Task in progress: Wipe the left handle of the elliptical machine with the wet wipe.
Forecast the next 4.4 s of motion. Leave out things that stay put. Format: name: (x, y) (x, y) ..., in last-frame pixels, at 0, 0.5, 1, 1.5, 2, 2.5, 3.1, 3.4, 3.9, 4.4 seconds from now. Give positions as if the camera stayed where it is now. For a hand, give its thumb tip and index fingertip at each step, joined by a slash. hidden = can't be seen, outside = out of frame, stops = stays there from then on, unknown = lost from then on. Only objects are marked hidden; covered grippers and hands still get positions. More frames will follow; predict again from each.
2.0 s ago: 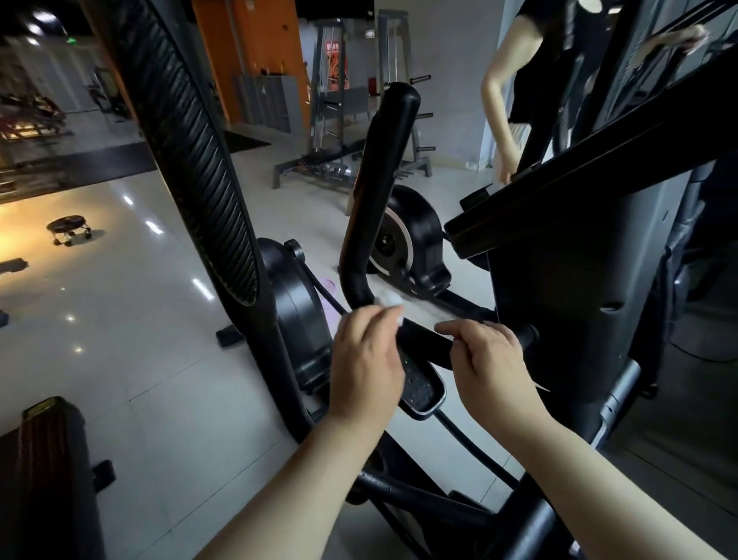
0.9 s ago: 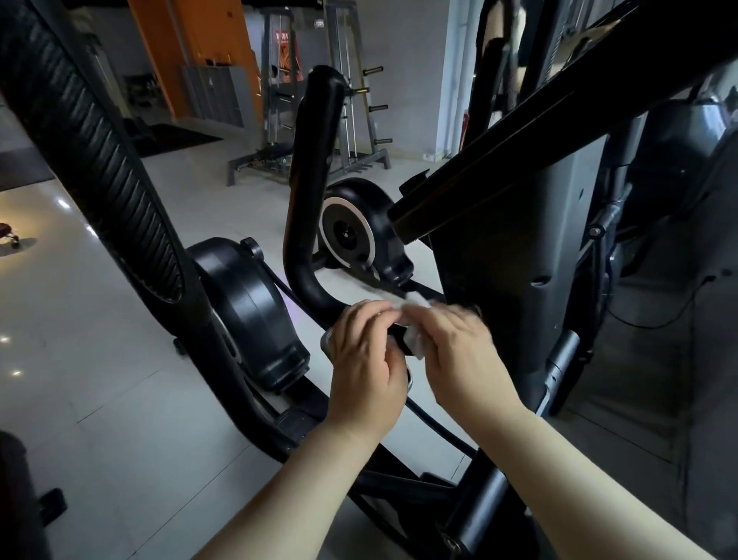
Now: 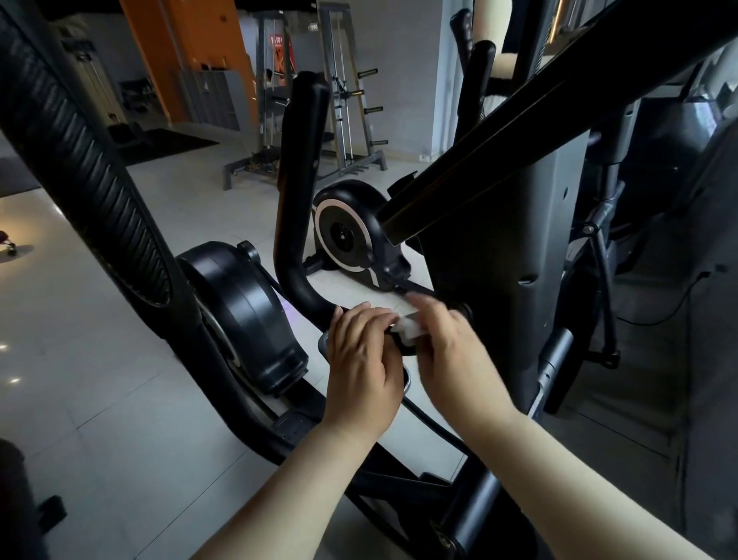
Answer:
white wet wipe: (407, 327) (398, 316) (401, 312) (363, 312) (294, 296) (281, 252) (295, 121) (306, 123) (320, 106) (334, 133)
left hand: (382, 337)/(392, 319) (387, 334)/(387, 296) (377, 325)/(387, 320) (336, 329)/(354, 310) (290, 311)/(289, 296) (270, 254)/(265, 241) (285, 128)/(280, 102) (292, 159)/(290, 111) (293, 149)/(283, 97) (288, 195)/(272, 144)
right hand: (428, 340)/(407, 304) (419, 332)/(398, 311) (432, 338)/(415, 322) (401, 334)/(380, 316) (381, 327)/(361, 316) (372, 318)/(351, 310) (346, 268)/(328, 257) (345, 172)/(331, 140) (356, 102)/(342, 65) (345, 158)/(327, 138)

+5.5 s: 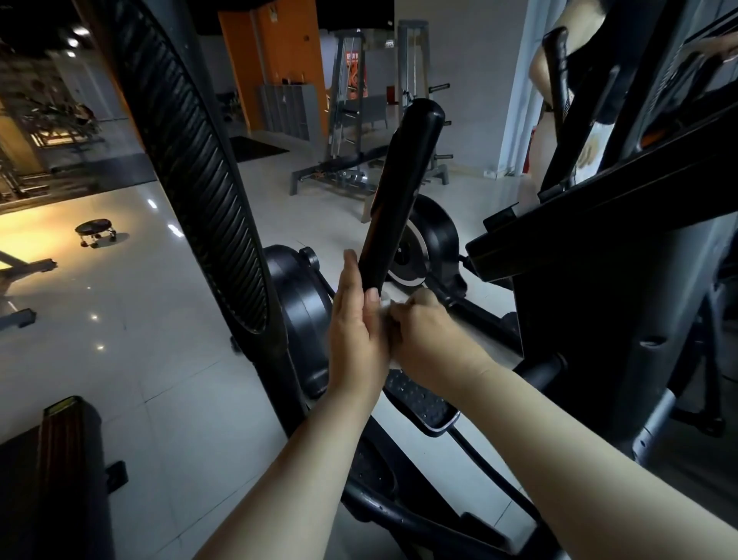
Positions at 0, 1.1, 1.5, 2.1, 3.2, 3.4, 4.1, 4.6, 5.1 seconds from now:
white wet wipe: hidden (520, 350) (528, 369) (508, 378) (500, 391) (540, 381) (527, 346) (506, 364) (489, 356)
left hand: (371, 288)/(348, 252) (466, 372)/(474, 351) (467, 379)/(479, 353) (464, 387)/(477, 356) (460, 428)/(467, 374) (455, 426)/(463, 373) (464, 412)/(469, 371) (465, 407)/(474, 364) (448, 402)/(459, 356)
right hand: (388, 320)/(390, 321) (537, 386)/(528, 365) (550, 403)/(524, 346) (524, 412)/(513, 368) (499, 415)/(488, 376) (555, 410)/(544, 360) (562, 400)/(535, 348) (529, 402)/(502, 359) (518, 393)/(494, 359)

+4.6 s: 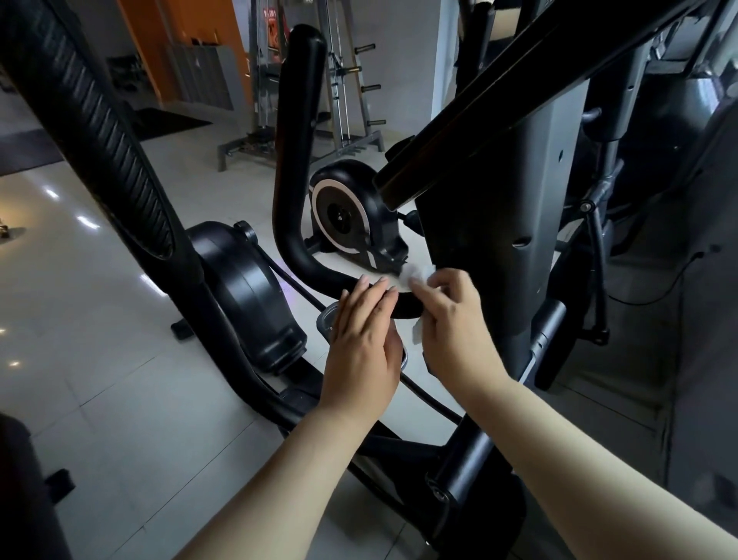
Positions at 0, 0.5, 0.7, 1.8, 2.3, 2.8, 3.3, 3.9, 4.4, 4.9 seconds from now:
white wet wipe: (415, 283) (400, 277) (388, 277) (325, 241) (333, 256) (371, 283) (398, 283) (419, 332) (441, 384) (453, 424)
left hand: (384, 325)/(389, 287) (368, 321)/(376, 282) (363, 322)/(369, 279) (298, 280)/(319, 247) (313, 320)/(333, 270) (356, 352)/(382, 298) (371, 347)/(403, 297) (422, 369)/(417, 331) (418, 371)/(424, 374) (420, 417)/(430, 390)
right hand: (436, 311)/(413, 280) (424, 304)/(406, 280) (400, 311)/(379, 289) (398, 299)/(382, 285) (398, 301)/(381, 286) (405, 317)/(387, 290) (430, 330)/(418, 292) (422, 341)/(413, 350) (454, 373)/(452, 384) (463, 400)/(452, 405)

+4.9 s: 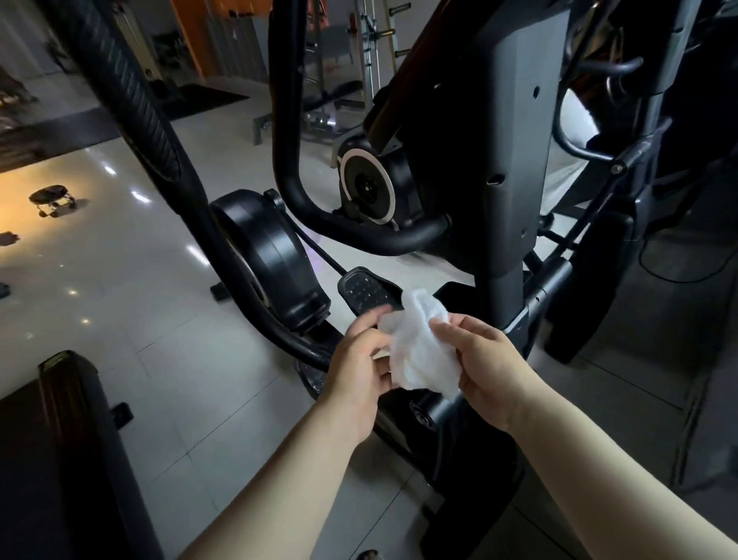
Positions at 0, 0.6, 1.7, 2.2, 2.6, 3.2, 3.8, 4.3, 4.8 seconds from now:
white wet wipe: (421, 343) (423, 377) (396, 360) (414, 383) (434, 384) (419, 382) (422, 379) (415, 394) (411, 390)
left hand: (392, 335)/(404, 313) (395, 341)/(395, 338) (382, 346)/(387, 335) (402, 346)/(403, 348) (413, 376)/(406, 341) (411, 381)/(415, 371) (388, 381)/(394, 366) (413, 393)/(416, 372) (391, 387)/(405, 374)
right hand: (431, 322)/(423, 328) (417, 363)/(440, 370) (412, 370)/(418, 341) (422, 372)/(427, 384) (448, 376)/(456, 394) (424, 395)/(421, 379) (432, 395)/(432, 382) (429, 389)/(415, 372) (428, 393)/(417, 370)

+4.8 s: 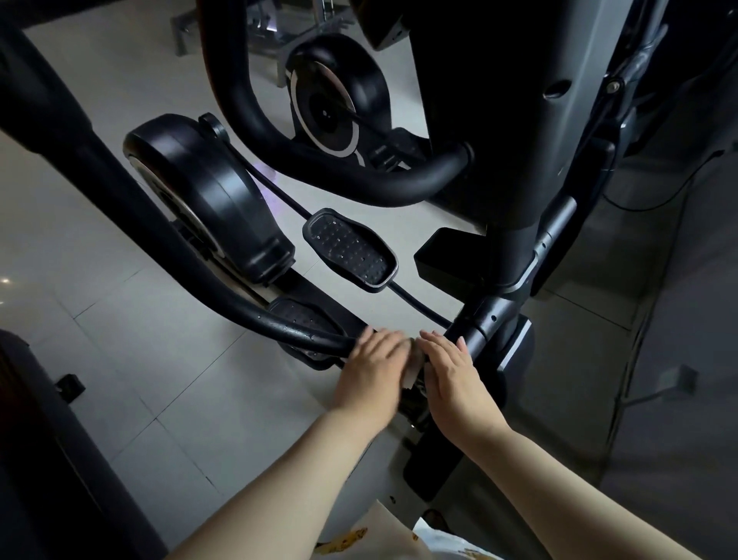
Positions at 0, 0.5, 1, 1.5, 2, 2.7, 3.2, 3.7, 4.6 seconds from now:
white wet wipe: (412, 361) (404, 359) (400, 362) (383, 357) (366, 354) (369, 344) (331, 330) (294, 322) (308, 332)
left hand: (388, 359)/(403, 342) (387, 367)/(405, 338) (388, 370)/(396, 336) (373, 365)/(375, 333) (344, 365)/(363, 333) (367, 373)/(380, 341) (330, 365)/(348, 333) (301, 366)/(301, 320) (320, 357)/(318, 323)
right hand: (433, 365)/(418, 338) (416, 362)/(418, 346) (414, 366)/(415, 344) (410, 363)/(412, 338) (403, 355)/(405, 336) (390, 370)/(392, 342) (381, 351)/(379, 320) (371, 348)/(374, 323) (382, 349)/(388, 321)

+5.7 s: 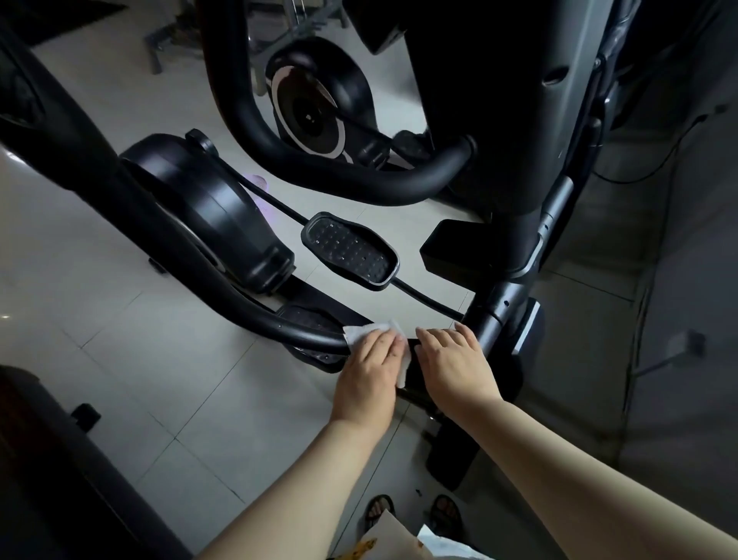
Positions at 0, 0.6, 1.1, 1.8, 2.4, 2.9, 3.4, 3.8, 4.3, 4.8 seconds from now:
white wet wipe: (378, 343) (347, 339) (351, 337) (292, 316) (262, 293) (253, 283) (213, 252) (210, 254) (212, 328) (197, 315)
left hand: (381, 364)/(395, 337) (366, 363)/(362, 327) (362, 367)/(374, 336) (296, 363)/(311, 329) (265, 343)/(278, 316) (259, 339)/(268, 312) (209, 297)/(238, 265) (208, 285)/(226, 258) (163, 240)/(190, 207) (113, 203)/(114, 142)
right hand: (421, 346)/(422, 329) (419, 349)/(416, 325) (403, 348)/(400, 320) (374, 342)/(373, 325) (330, 333)/(330, 323) (312, 333)/(313, 320) (308, 331)/(309, 314) (240, 316)/(235, 254) (214, 289)/(204, 257) (210, 284)/(209, 231)

